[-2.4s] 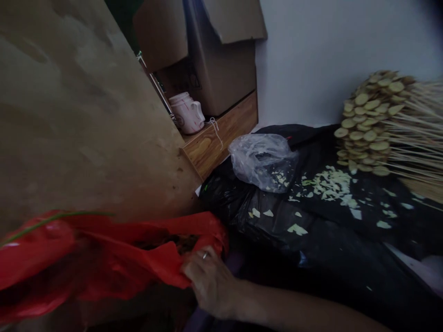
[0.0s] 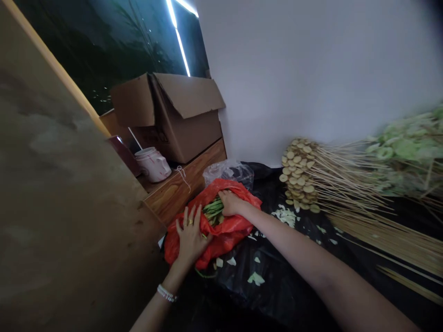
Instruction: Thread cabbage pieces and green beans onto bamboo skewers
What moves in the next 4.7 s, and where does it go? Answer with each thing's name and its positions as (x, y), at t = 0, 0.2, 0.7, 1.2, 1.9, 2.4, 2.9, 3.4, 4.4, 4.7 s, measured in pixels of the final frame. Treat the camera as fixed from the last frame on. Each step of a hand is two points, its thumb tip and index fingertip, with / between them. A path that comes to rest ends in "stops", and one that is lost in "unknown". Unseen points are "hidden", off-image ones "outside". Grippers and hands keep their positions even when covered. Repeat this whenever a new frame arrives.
handful of green beans: (215, 207) (213, 207) (225, 199) (388, 205) (331, 225) (327, 223) stops
single green bean: hidden hidden hidden hidden hidden hidden (311, 221) (329, 226) stops
left hand: (210, 230)/(200, 206) (206, 222)/(196, 201) (206, 221)/(196, 203) (202, 224)/(198, 204) (284, 200)/(285, 201) (294, 212)/(294, 214) (287, 204)/(292, 204) (297, 217)/(302, 214) (295, 218)/(296, 222) (301, 214)/(300, 223)
right hand: (224, 214)/(216, 196) (217, 216)/(214, 196) (224, 205)/(221, 201) (310, 207)/(303, 203) (302, 235)/(307, 233) (305, 231)/(305, 232) (308, 224)/(303, 224) (312, 224)/(306, 216) (313, 225)/(305, 215) (319, 223)/(311, 213)

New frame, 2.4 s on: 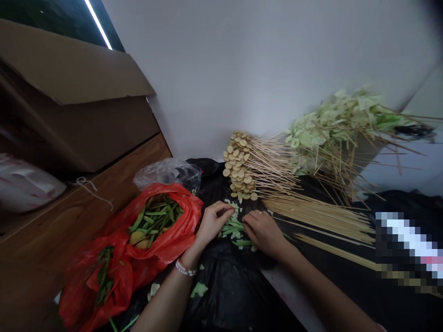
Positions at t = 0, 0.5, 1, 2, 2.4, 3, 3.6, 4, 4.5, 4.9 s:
single green bean: hidden (247, 216) (260, 217) (260, 219) (260, 217) (256, 223) (262, 226) (262, 229) (253, 221) (251, 214)
left hand: (233, 211)/(234, 211) (226, 204)/(232, 202) (235, 216)/(240, 211) (233, 218)/(233, 222) (237, 213)/(238, 221) (236, 212)/(239, 223) (238, 220)/(245, 214) (237, 226)/(239, 228) (230, 208)/(232, 218) (234, 211)/(235, 223)
right hand: (244, 226)/(244, 226) (244, 220)/(241, 220) (248, 218)/(244, 212) (247, 221)/(240, 212) (252, 217)/(246, 209) (244, 219)/(241, 226) (253, 221)/(245, 214) (250, 226)/(244, 229) (243, 222)/(241, 216) (249, 215)/(246, 215)

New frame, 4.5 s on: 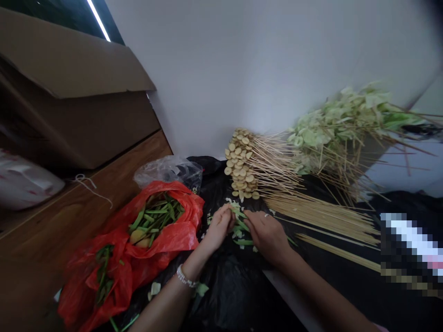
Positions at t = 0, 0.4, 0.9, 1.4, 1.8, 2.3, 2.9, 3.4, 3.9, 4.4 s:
single green bean: (256, 220) (254, 214) (270, 209) (267, 205) (265, 204) (259, 210) (270, 225) (268, 226) (266, 226) (261, 225)
left hand: (232, 208)/(234, 218) (236, 210)/(237, 222) (233, 213)/(231, 224) (227, 207)/(229, 207) (242, 219)/(242, 229) (237, 215)/(241, 214) (240, 225)/(243, 227) (239, 221)/(243, 227) (239, 211)/(241, 221) (242, 217)/(243, 215)
right hand: (246, 221)/(243, 215) (252, 215)/(249, 215) (271, 196)/(268, 195) (273, 195)/(274, 196) (268, 199)/(270, 199) (251, 216)/(246, 204) (248, 221)/(244, 220) (247, 226)/(240, 220) (250, 220)/(245, 213) (245, 223)/(243, 220)

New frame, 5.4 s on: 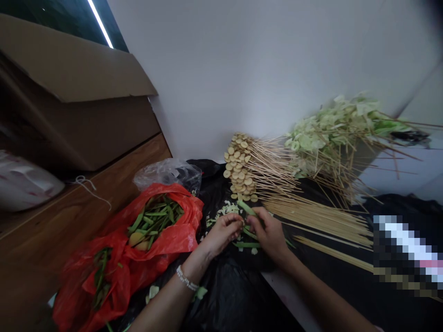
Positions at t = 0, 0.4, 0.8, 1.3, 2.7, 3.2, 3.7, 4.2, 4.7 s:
single green bean: (255, 215) (277, 198) (254, 211) (253, 221) (258, 210) (249, 224) (262, 231) (266, 226) (265, 228)
left hand: (244, 222)/(241, 222) (217, 203)/(215, 206) (221, 205)/(223, 203) (243, 224)/(244, 215) (217, 204)/(220, 203) (239, 219)/(239, 223) (245, 229)/(241, 237) (237, 212)/(237, 226) (239, 217)/(240, 219)
right hand: (251, 216)/(249, 216) (277, 197)/(270, 195) (255, 215)/(252, 210) (250, 223)/(246, 223) (256, 208)/(253, 209) (245, 226)/(241, 221) (245, 230)/(244, 235) (243, 222)/(244, 232) (243, 222)/(238, 211)

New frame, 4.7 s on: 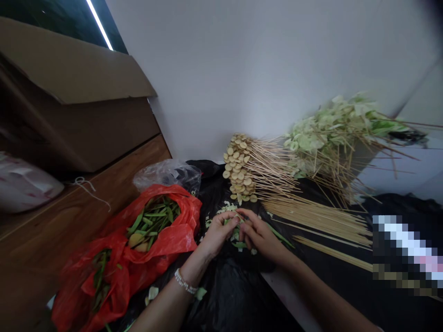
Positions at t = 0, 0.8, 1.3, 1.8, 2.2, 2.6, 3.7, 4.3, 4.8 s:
single green bean: (264, 228) (262, 229) (260, 229) (261, 226) (264, 218) (261, 217) (259, 224) (264, 213) (250, 218)
left hand: (238, 217)/(239, 219) (229, 210)/(229, 204) (239, 221)/(244, 221) (238, 224)/(240, 228) (227, 210)/(228, 214) (235, 219)/(237, 214) (236, 227)/(241, 231) (225, 213)/(227, 217) (245, 228)/(245, 236)
right hand: (243, 223)/(237, 211) (247, 222)/(244, 224) (245, 223)/(244, 225) (246, 228)/(239, 223) (262, 210)/(261, 209) (274, 198)/(273, 202) (244, 226)/(239, 227) (270, 202)/(269, 201) (258, 207)/(258, 206)

